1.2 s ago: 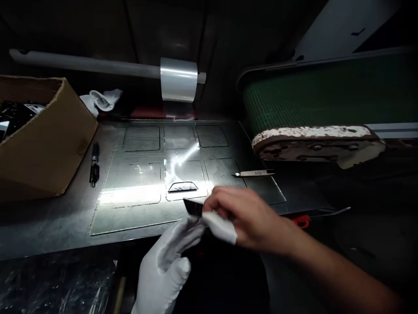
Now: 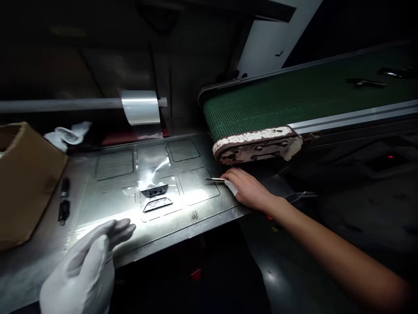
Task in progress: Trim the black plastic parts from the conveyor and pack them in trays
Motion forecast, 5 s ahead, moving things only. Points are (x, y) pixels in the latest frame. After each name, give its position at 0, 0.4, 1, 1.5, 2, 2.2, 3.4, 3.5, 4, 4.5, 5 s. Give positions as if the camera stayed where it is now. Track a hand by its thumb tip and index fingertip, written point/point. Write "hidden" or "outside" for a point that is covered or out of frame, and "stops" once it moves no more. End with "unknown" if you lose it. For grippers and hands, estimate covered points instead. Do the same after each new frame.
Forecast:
black plastic part: (157, 204) (157, 204) (157, 204) (161, 203) (148, 248) (143, 267) outside outside hidden hidden hidden
trimming knife marked A06: (223, 181) (169, 187) (203, 187) (205, 189) stops
left hand: (106, 234)/(108, 226) (138, 201)/(140, 195) (140, 202)/(142, 201) (152, 204)/(163, 201) unknown
right hand: (240, 187)/(221, 178) (185, 192)/(163, 188) (222, 184)/(200, 182) (225, 196)/(209, 180) (184, 256)/(176, 237) (152, 312)/(156, 283) (169, 283)/(170, 274) (170, 282)/(172, 273) (186, 269)/(187, 269) (193, 265)/(193, 268) (197, 260)/(190, 259)

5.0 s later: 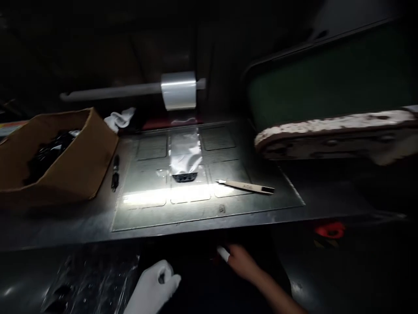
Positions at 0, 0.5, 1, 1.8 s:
black plastic part: (185, 177) (190, 177) (193, 167) (211, 171)
clear protective film strip: (185, 150) (186, 149) (193, 141) (215, 146)
left hand: (171, 275)/(165, 287) (183, 179)/(189, 176) (185, 163)/(177, 162) (246, 220)/(235, 226)
right hand: (221, 251)/(214, 248) (230, 250)/(223, 249) (232, 251)/(227, 254) (262, 266)/(267, 264)

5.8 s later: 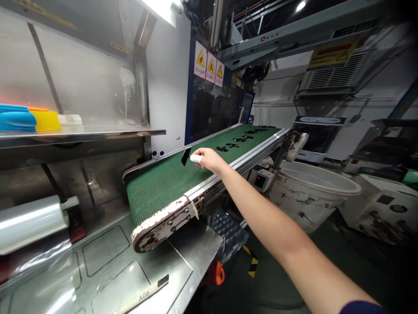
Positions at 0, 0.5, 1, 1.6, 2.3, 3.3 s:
black plastic part: (186, 156) outside outside outside outside outside
right hand: (193, 162)/(192, 161) outside outside outside outside outside

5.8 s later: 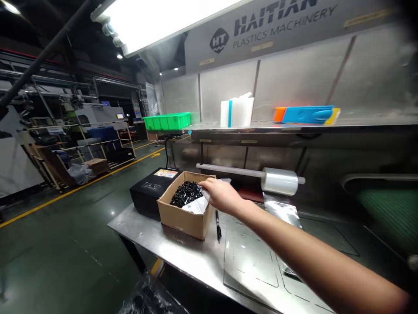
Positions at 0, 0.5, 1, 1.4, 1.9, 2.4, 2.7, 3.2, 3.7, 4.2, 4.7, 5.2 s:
right hand: (210, 195)/(202, 188) (367, 308)/(350, 298) outside outside outside outside outside outside outside outside outside outside

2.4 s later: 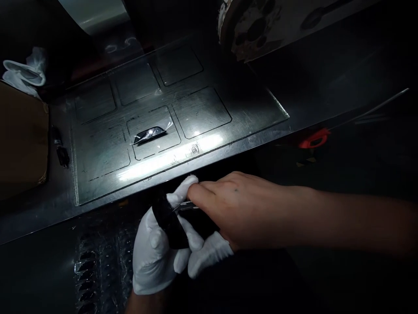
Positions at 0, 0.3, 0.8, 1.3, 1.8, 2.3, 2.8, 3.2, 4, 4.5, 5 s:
black plastic part: (170, 222) (168, 220) (169, 216) (187, 202) (209, 201) (201, 209) (182, 212) (151, 209) (164, 201) (167, 202) (168, 198)
trimming knife marked A06: (189, 206) (189, 205) (191, 206) (206, 207) (224, 180) (212, 185) (198, 188) (194, 201) (198, 200) (202, 197) (209, 184)
left hand: (156, 230)/(187, 185) (155, 224)/(182, 190) (158, 220)/(182, 192) (178, 204)/(197, 182) (207, 204)/(216, 189) (205, 207)/(208, 197) (181, 211)/(189, 198) (145, 211)/(152, 195) (165, 200)/(165, 190) (176, 201)/(170, 189) (170, 199)/(165, 187)
right hand: (213, 232)/(197, 207) (186, 243)/(191, 202) (188, 243)/(195, 200) (209, 237)/(214, 210) (249, 174)/(212, 168) (233, 178)/(211, 179) (225, 181)/(202, 187) (218, 201)/(201, 201) (217, 197)/(207, 199) (221, 198)/(211, 198) (237, 186)/(215, 182)

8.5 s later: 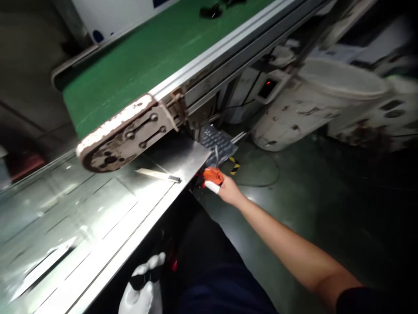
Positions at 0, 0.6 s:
black plastic part: (146, 278) outside
orange air blow gun: (213, 177) (185, 191)
left hand: (139, 287)/(135, 274) outside
right hand: (207, 182)/(207, 171) (148, 254)/(147, 249)

